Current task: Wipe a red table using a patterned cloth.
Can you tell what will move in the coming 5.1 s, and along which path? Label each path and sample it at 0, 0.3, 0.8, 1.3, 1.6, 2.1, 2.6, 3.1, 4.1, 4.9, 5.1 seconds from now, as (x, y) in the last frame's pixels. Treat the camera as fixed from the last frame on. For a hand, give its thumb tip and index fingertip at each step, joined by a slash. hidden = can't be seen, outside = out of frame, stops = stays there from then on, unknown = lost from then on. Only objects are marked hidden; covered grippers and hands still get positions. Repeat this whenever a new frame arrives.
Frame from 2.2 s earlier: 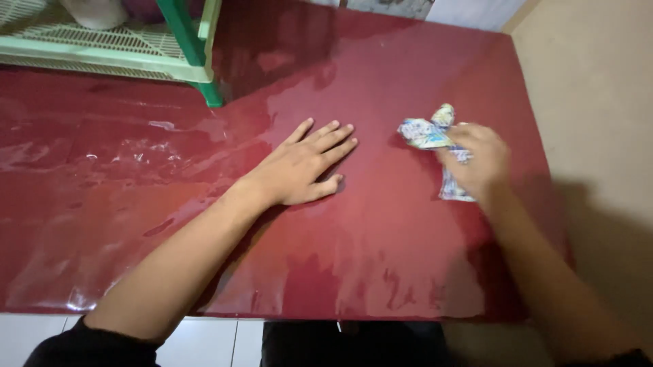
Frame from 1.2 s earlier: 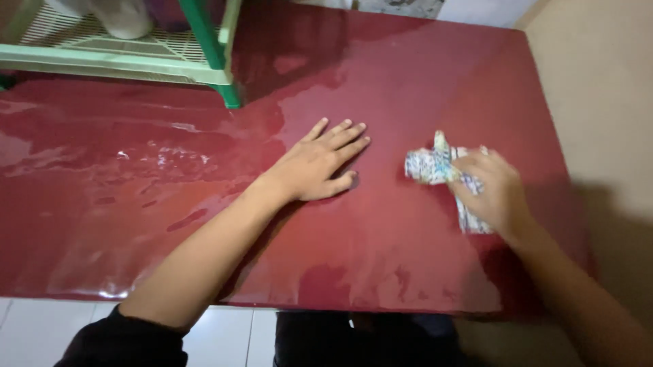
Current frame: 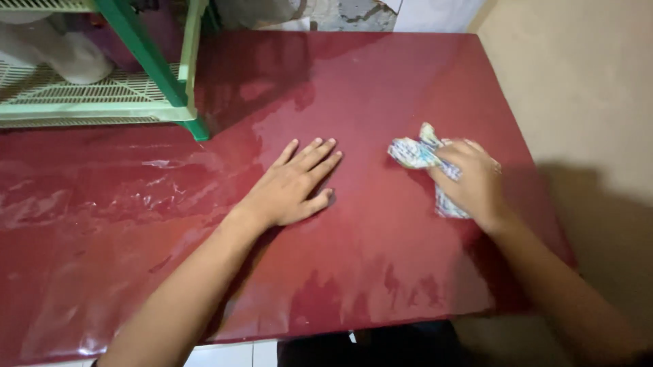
patterned cloth: (439, 166) (403, 240) (384, 212) (377, 150) (377, 126) (343, 155) (379, 243) (390, 246) (426, 205) (442, 259) (446, 170)
left hand: (328, 194)/(337, 151) (328, 195)/(336, 154) (325, 196)/(334, 153) (320, 180)/(316, 138) (280, 146)/(251, 113) (282, 142)/(239, 112) (312, 241)/(301, 189) (328, 258)/(319, 203) (367, 231)/(381, 208) (349, 197)/(356, 176) (351, 200)/(361, 174)
right hand: (432, 175)/(436, 160) (395, 252)/(388, 234) (378, 217)/(375, 200) (370, 159)/(370, 143) (363, 140)/(361, 124) (333, 157)/(332, 140) (372, 247)/(365, 231) (382, 256)/(375, 235) (413, 214)/(416, 197) (439, 275)/(424, 255) (430, 178)/(435, 161)

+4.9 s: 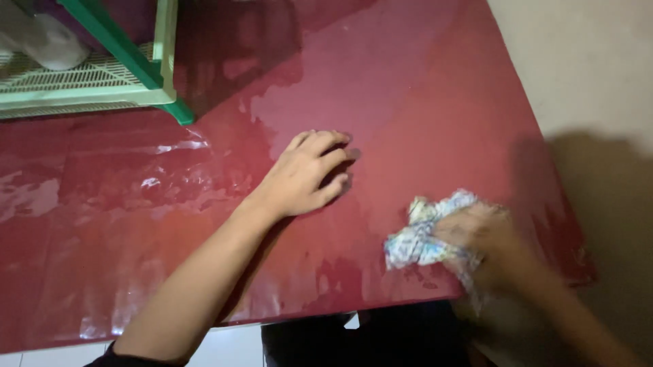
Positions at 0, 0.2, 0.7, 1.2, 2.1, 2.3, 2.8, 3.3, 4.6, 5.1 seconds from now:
patterned cloth: (444, 239) (448, 145) (425, 154) (440, 198) (389, 217) (434, 220) (389, 257) (413, 196) (454, 6) (398, 98)
left hand: (343, 179)/(351, 156) (346, 181)/(355, 154) (335, 171)/(346, 155) (328, 165)/(332, 158) (329, 166)/(336, 156) (333, 169)/(338, 158) (299, 137)/(309, 129) (335, 163)/(339, 129) (424, 23)/outside (343, 136)/(343, 97)
right hand: (441, 255)/(425, 235) (431, 155)/(435, 137) (417, 165)/(418, 148) (431, 211)/(429, 193) (387, 231)/(382, 207) (438, 232)/(430, 211) (386, 272)/(369, 252) (407, 208)/(401, 188) (444, 9)/outside (389, 110)/(383, 96)

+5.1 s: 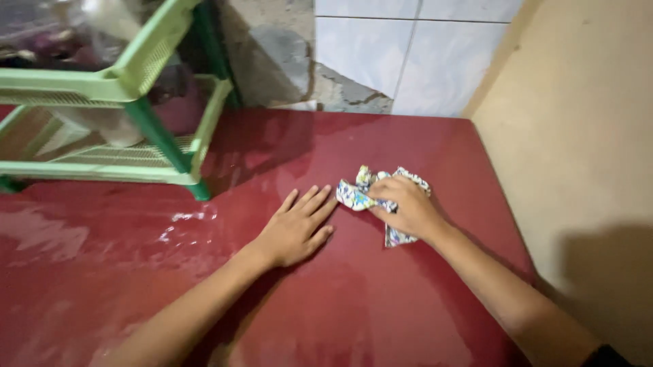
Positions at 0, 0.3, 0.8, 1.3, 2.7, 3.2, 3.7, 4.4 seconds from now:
patterned cloth: (384, 201) (350, 297) (342, 211) (357, 244) (293, 337) (344, 258) (379, 265) (400, 242)
left hand: (330, 228)/(335, 194) (294, 251)/(298, 215) (283, 241)/(286, 209) (281, 252)/(290, 224) (277, 242)/(285, 216) (280, 242)/(287, 215) (284, 245)/(290, 216) (284, 246)/(289, 217)
right hand: (375, 210)/(371, 197) (352, 324)/(333, 304) (337, 224)/(334, 209) (357, 259)/(355, 243) (289, 357)/(286, 334) (332, 272)/(336, 252) (365, 281)/(368, 263) (396, 240)/(398, 226)

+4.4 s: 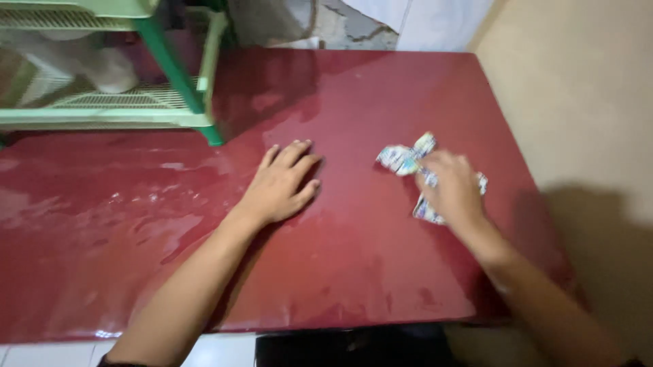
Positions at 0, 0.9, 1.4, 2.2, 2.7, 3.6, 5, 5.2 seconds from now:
patterned cloth: (426, 173) (373, 193) (369, 160) (386, 249) (374, 82) (273, 55) (344, 75) (339, 103)
left hand: (316, 183)/(317, 155) (314, 188)/(319, 158) (317, 194)/(324, 158) (317, 188)/(322, 162) (325, 122)/(304, 89) (259, 58)/(240, 48) (303, 82)/(303, 79) (291, 76)/(281, 70)
right hand: (423, 172)/(424, 159) (367, 201)/(364, 186) (364, 173)/(363, 157) (381, 258)/(371, 240) (365, 84)/(367, 72) (273, 58)/(268, 48) (336, 81)/(338, 68) (330, 107)/(326, 94)

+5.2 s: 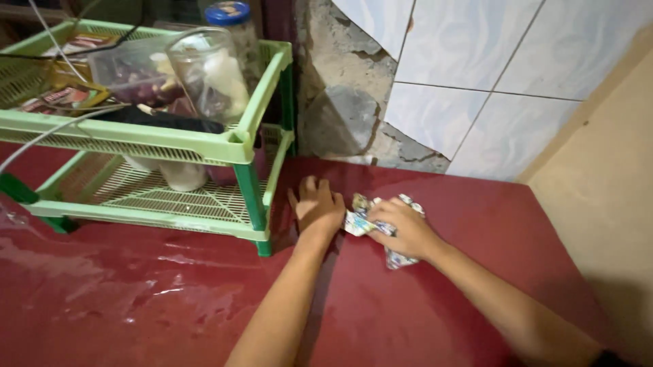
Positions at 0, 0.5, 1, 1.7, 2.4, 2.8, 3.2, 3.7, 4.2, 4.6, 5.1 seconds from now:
patterned cloth: (384, 226) (361, 199) (343, 178) (368, 217) (309, 214) (312, 276) (304, 272) outside (331, 349) (328, 357) (358, 313)
left hand: (337, 193)/(328, 185) (315, 181)/(313, 177) (312, 174)/(314, 167) (326, 175)/(322, 166) (268, 278)/(259, 267) (267, 277)/(247, 247) (271, 280)/(250, 248) outside/(285, 347) outside outside outside
right hand: (374, 229)/(372, 216) (353, 206)/(351, 194) (329, 181)/(331, 171) (363, 221)/(363, 208) (301, 224)/(295, 214) (308, 292)/(299, 277) (292, 286)/(287, 270) outside (332, 361)/(319, 344) outside/(314, 354) (349, 328)/(343, 305)

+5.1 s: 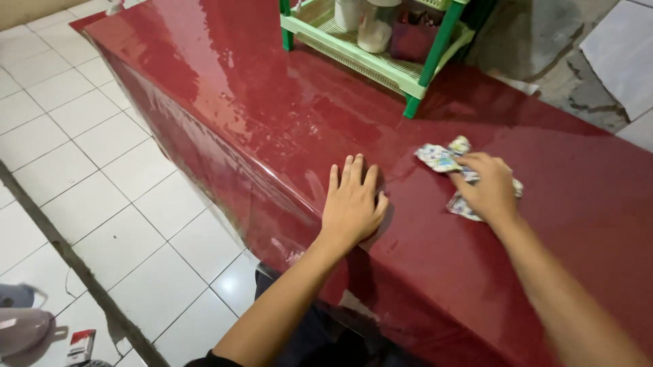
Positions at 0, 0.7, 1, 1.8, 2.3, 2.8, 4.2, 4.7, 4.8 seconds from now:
patterned cloth: (464, 174) (409, 156) (357, 189) (431, 192) (416, 241) (408, 204) (501, 287) (463, 243) (465, 269)
left hand: (383, 194)/(372, 164) (330, 162)/(309, 129) (318, 167)/(316, 139) (324, 169)/(321, 138) (327, 169)/(322, 139) (379, 199)/(377, 156) (387, 236)/(396, 178) stops
right hand: (451, 181)/(455, 164) (391, 162)/(397, 146) (343, 194)/(339, 176) (425, 203)/(418, 181) (416, 255)/(396, 226) (393, 208)/(393, 194) (495, 286)/(498, 274) (453, 245)/(455, 232) (451, 275)/(451, 260)

